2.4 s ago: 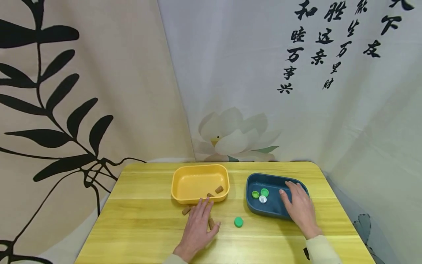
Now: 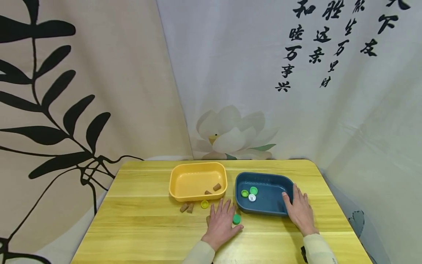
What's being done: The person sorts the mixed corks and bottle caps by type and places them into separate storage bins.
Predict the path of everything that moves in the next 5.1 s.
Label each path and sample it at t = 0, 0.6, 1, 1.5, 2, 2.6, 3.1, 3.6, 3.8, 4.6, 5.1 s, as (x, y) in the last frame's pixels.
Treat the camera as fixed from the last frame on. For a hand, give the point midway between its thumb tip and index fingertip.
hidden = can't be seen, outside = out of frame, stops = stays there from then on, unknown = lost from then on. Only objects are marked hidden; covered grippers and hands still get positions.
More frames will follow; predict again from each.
green bottle cap: (236, 219) (236, 220) (236, 221) (239, 215) (247, 207) (253, 199) (255, 198) (253, 200) (252, 201) (248, 204) (248, 204)
left hand: (235, 215) (233, 219) (233, 219) (236, 214) (244, 207) (250, 199) (251, 198) (252, 196) (253, 195) (234, 206) (219, 210)

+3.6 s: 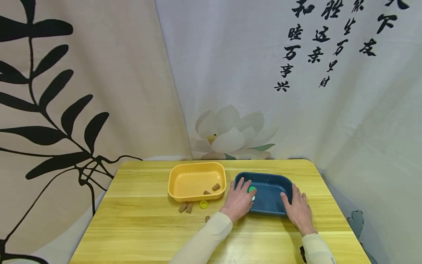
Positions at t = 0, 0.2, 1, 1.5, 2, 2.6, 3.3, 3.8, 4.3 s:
yellow bottle cap: (203, 204) (203, 204) (203, 204) hidden hidden hidden hidden hidden (214, 210)
left hand: (251, 196) (252, 195) (233, 206) (218, 211) (210, 213) (210, 211) (215, 216) (217, 215) (215, 210)

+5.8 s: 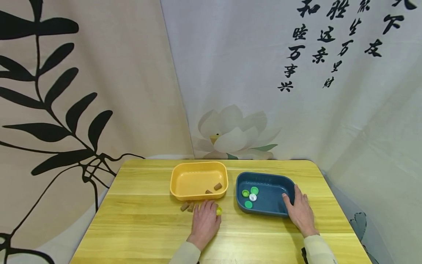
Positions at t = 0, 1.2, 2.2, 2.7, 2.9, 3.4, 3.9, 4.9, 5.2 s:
yellow bottle cap: (218, 211) (233, 203) (264, 201) (266, 201) (267, 200) (263, 204) stops
left hand: (215, 210) (230, 203) (260, 201) (262, 200) (262, 200) (264, 198) (257, 198) (202, 179) (186, 180)

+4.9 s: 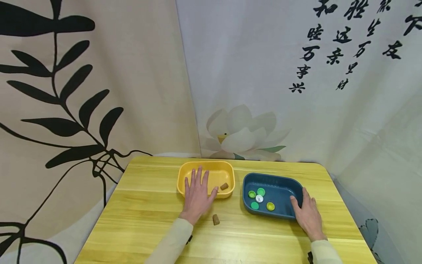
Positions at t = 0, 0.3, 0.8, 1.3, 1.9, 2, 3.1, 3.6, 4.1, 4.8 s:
left hand: (209, 179) (193, 178) (183, 179) stops

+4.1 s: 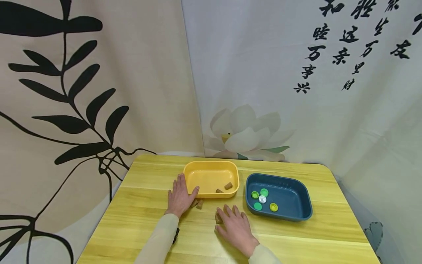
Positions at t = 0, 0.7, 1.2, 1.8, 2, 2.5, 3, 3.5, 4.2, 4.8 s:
brown cork: (218, 219) (218, 220) (220, 217) (222, 201) (223, 194) (219, 186) (215, 183) (214, 187) stops
right hand: (213, 218) (216, 222) (217, 217) (219, 201) (219, 195) (216, 186) (211, 184) (212, 182) (227, 184) (228, 187)

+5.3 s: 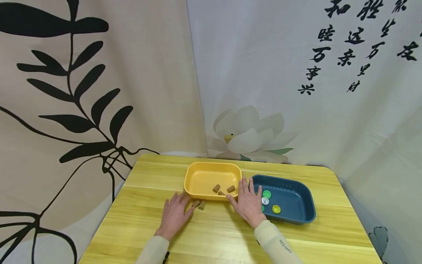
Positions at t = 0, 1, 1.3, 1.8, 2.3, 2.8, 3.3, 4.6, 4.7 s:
brown cork: (196, 204) (191, 209) (189, 210) (192, 211) (190, 211) (188, 209) (191, 198) (203, 183) (203, 183)
left hand: (189, 202) (188, 209) (186, 209) (187, 212) (189, 211) (187, 209) (190, 198) (201, 183) (202, 184)

